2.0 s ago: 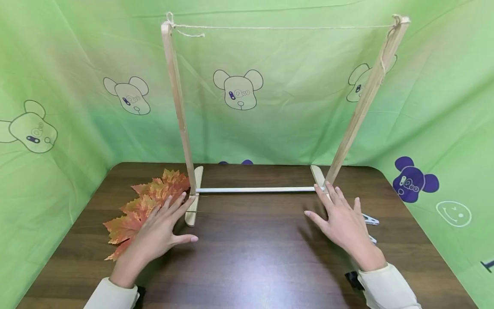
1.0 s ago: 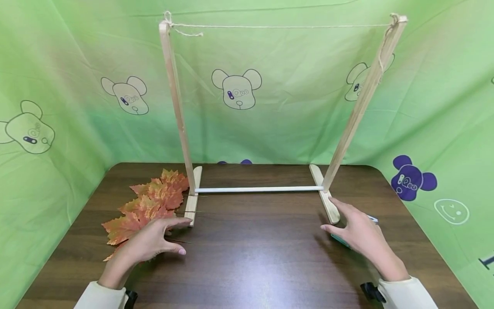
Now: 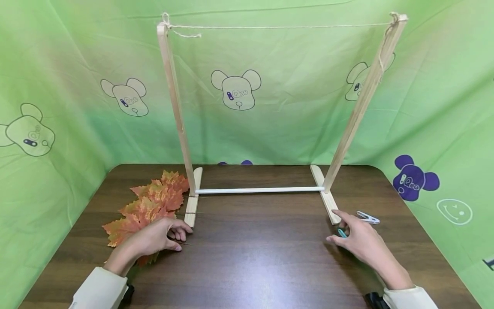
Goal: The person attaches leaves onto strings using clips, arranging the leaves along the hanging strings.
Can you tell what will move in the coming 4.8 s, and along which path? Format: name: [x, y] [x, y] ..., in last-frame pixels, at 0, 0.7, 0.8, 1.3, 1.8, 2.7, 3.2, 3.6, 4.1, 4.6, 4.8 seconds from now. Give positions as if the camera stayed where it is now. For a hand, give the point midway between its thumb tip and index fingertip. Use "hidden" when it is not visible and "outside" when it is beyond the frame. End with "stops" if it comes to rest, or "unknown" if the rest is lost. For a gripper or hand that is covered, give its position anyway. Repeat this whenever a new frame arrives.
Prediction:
orange maple leaf: [128, 232] [128, 232] [128, 232] [130, 232] [131, 233] [136, 254] [143, 255] [149, 254] [156, 248] [168, 238] [177, 228]
turquoise clothespin: [342, 233] [342, 233] [342, 233] [340, 233] [339, 232] [339, 229] [338, 225] [334, 217] [322, 198] [307, 182] [302, 177]
left hand: [201, 240] [199, 241] [199, 241] [196, 241] [199, 239] [200, 239] [202, 232] [208, 225] [212, 212] [222, 194] [227, 184]
right hand: [342, 225] [342, 227] [343, 227] [343, 226] [343, 228] [346, 227] [343, 222] [339, 213] [328, 195] [316, 180] [311, 174]

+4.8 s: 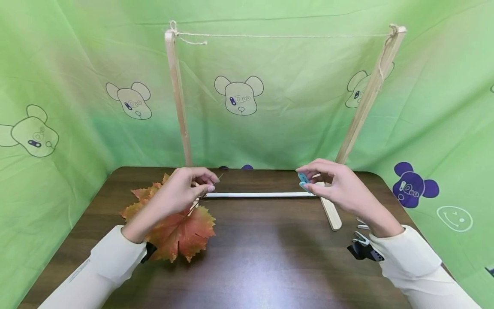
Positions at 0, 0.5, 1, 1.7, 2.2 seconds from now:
orange maple leaf: [179, 230] [202, 205] [215, 185] [224, 157] [225, 138]
turquoise clothespin: [304, 181] [291, 161] [277, 139] [259, 99] [246, 73]
left hand: [228, 187] [238, 156] [240, 132] [241, 100] [243, 76]
right hand: [312, 179] [300, 156] [287, 133] [270, 91] [258, 63]

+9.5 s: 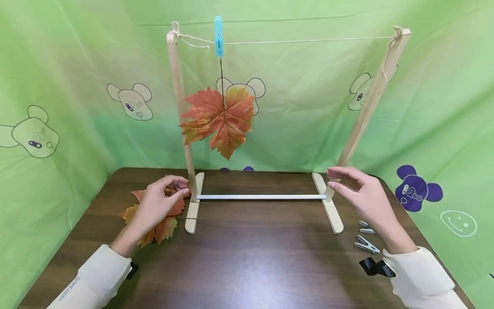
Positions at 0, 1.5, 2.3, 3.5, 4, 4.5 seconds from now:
orange maple leaf: [155, 223] [155, 223] [151, 212] [152, 211] [153, 212] [166, 220]
gray clothespin: [367, 245] [367, 245] [361, 238] [358, 237] [353, 227] [346, 216]
left hand: [201, 187] [202, 218] [199, 219] [201, 217] [203, 212] [218, 214]
right hand: [340, 177] [362, 224] [368, 235] [368, 237] [362, 229] [355, 219]

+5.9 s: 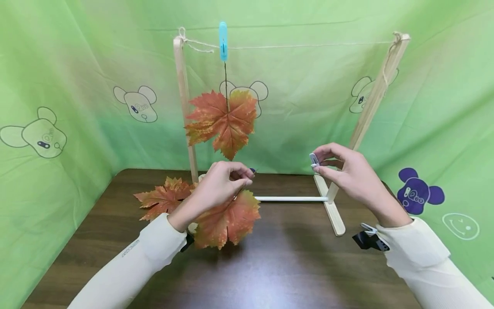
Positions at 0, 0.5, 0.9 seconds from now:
orange maple leaf: [225, 218] [250, 193] [259, 177]
gray clothespin: [314, 162] [306, 138] [299, 117]
left hand: [266, 181] [278, 152] [283, 133]
right hand: [326, 162] [318, 137] [311, 116]

